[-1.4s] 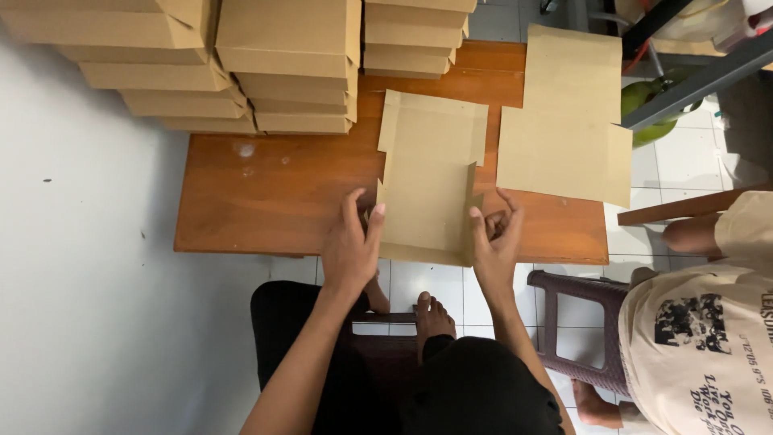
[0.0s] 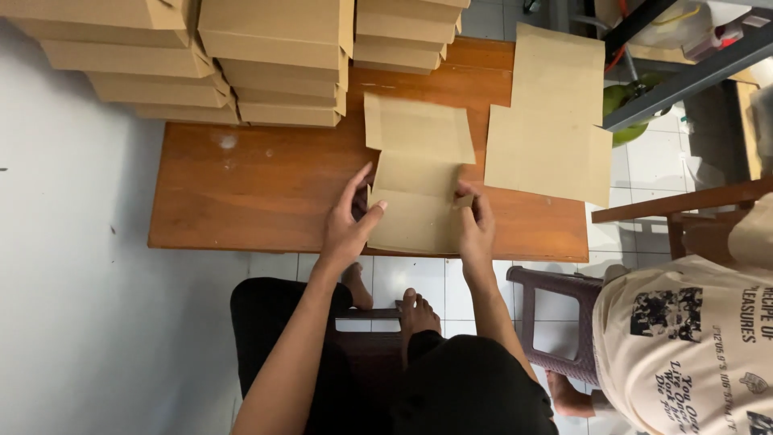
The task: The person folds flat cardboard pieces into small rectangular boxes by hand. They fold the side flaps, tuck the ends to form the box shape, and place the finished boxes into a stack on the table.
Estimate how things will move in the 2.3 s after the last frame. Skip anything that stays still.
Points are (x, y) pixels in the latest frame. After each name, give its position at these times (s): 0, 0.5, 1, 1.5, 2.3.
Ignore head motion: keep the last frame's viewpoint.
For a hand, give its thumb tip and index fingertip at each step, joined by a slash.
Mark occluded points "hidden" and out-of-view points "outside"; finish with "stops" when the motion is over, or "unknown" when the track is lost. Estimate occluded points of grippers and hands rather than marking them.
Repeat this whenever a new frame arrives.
left hand: (383, 205)/(367, 163) (381, 193)/(370, 176) (375, 195)/(371, 186) (377, 203)/(374, 194) (368, 201)/(372, 189)
right hand: (462, 213)/(455, 182) (456, 215)/(458, 191) stops

